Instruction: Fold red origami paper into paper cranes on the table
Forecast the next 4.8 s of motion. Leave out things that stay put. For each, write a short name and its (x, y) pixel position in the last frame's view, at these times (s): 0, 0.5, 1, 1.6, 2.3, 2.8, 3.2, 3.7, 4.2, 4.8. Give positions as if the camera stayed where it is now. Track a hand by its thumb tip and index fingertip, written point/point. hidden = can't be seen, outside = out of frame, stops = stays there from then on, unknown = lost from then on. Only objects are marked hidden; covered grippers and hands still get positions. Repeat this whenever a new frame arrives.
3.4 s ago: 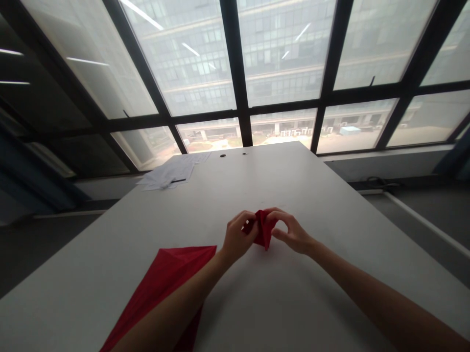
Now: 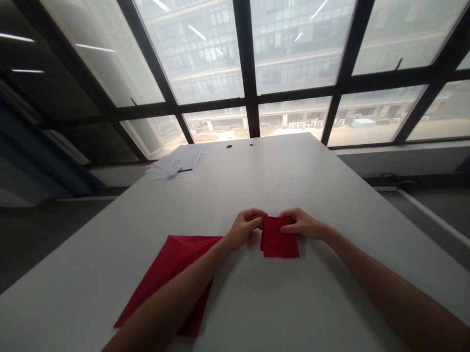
small folded red origami paper: (279, 238) (279, 239) (275, 230) (271, 226) (268, 212) (268, 214) (268, 220) (273, 214) (274, 222) (274, 227)
left hand: (264, 219)/(266, 216) (265, 221)/(265, 219) (270, 218)/(270, 221) (259, 207)/(261, 217) (266, 212)/(267, 210) (262, 208)/(265, 209) (266, 212)/(265, 209) (268, 212)/(268, 212) (270, 225)/(277, 212) (279, 237)/(276, 215)
right hand: (282, 231)/(277, 227) (281, 232)/(277, 229) (277, 223)/(276, 221) (276, 215)/(275, 220) (276, 220)/(274, 206) (276, 217)/(273, 207) (276, 220)/(273, 217) (281, 209)/(280, 209) (279, 216)/(274, 210) (291, 202)/(280, 205)

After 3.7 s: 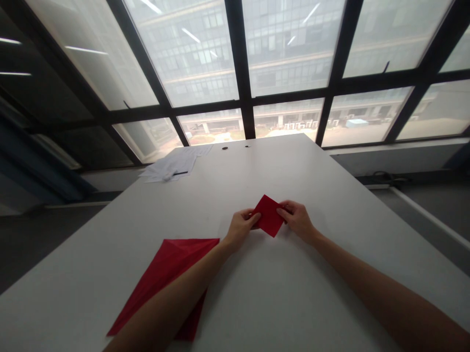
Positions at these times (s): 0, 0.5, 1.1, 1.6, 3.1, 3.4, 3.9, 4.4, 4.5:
small folded red origami paper: (269, 215) (270, 223) (270, 227) (269, 227) (276, 222) stops
left hand: (263, 213)/(264, 213) (266, 226)/(273, 213) (275, 237)/(272, 216) (277, 239)/(267, 213) (274, 237)/(277, 227) (275, 240)/(278, 227) (278, 243)/(281, 235) (280, 251)/(286, 231) (281, 252)/(285, 227)
right hand: (276, 209)/(275, 209) (274, 217)/(270, 211) (286, 203)/(276, 206) (287, 202)/(279, 206) (293, 194)/(285, 196) (294, 193)/(283, 197) (292, 191)/(277, 198) (291, 193)/(277, 199) (297, 191)/(286, 193)

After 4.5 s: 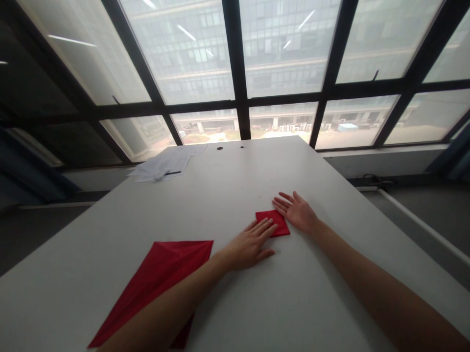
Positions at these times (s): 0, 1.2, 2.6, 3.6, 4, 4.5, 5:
right hand: (291, 193)/(280, 194) (305, 199)/(296, 200) (281, 249)/(278, 242) (283, 230)/(285, 234) (280, 226)/(282, 229) (280, 223)/(281, 224) (280, 229)/(279, 225)

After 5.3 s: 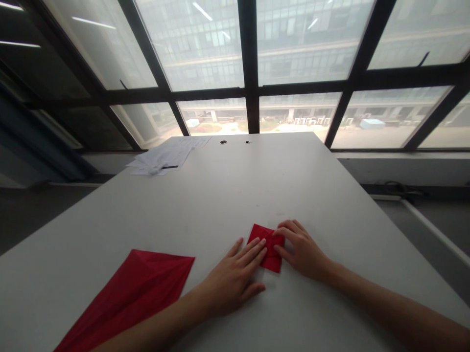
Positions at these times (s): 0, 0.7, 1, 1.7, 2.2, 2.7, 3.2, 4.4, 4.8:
right hand: (278, 245)/(274, 238) (276, 245)/(273, 234) (277, 241)/(273, 233) (279, 240)/(272, 229) (280, 244)/(270, 234) (275, 256)/(267, 255) (274, 266)/(269, 265) (274, 265)/(269, 268) (269, 268)/(262, 267)

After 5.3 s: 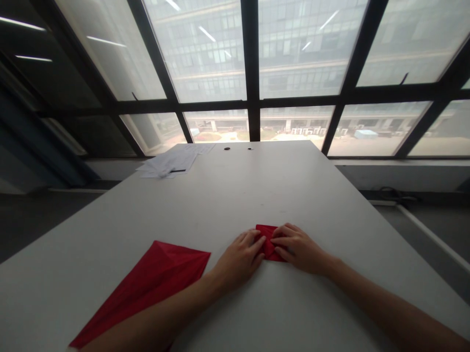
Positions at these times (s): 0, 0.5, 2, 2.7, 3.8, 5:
left hand: (263, 254)/(269, 239) (263, 254)/(271, 242) (258, 248)/(264, 238) (255, 246)/(261, 231) (256, 247)/(267, 237) (259, 250)/(265, 242)
right hand: (277, 249)/(271, 250) (276, 250)/(271, 251) (279, 248)/(281, 246) (282, 246)/(283, 248) (279, 248)/(271, 239) (284, 249)/(267, 245)

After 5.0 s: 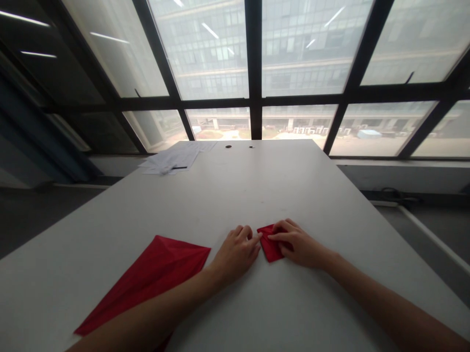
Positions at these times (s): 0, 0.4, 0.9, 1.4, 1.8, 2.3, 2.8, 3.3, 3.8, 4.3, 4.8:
left hand: (259, 246)/(265, 238) (258, 246)/(265, 236) (258, 245)/(263, 234) (261, 248)/(267, 234) (266, 256)/(273, 238) (265, 256)/(273, 240) (265, 254)/(274, 241) (265, 250)/(267, 246) (266, 253)/(270, 245) (265, 252)/(274, 243) (264, 252)/(270, 241)
right hand: (283, 246)/(267, 241) (283, 245)/(268, 242) (283, 245)/(266, 244) (283, 245)/(267, 246) (284, 238)/(270, 230) (288, 246)/(274, 250) (289, 236)/(278, 245) (289, 227)/(281, 223) (283, 237)/(277, 227) (282, 244)/(271, 229) (276, 255)/(270, 257)

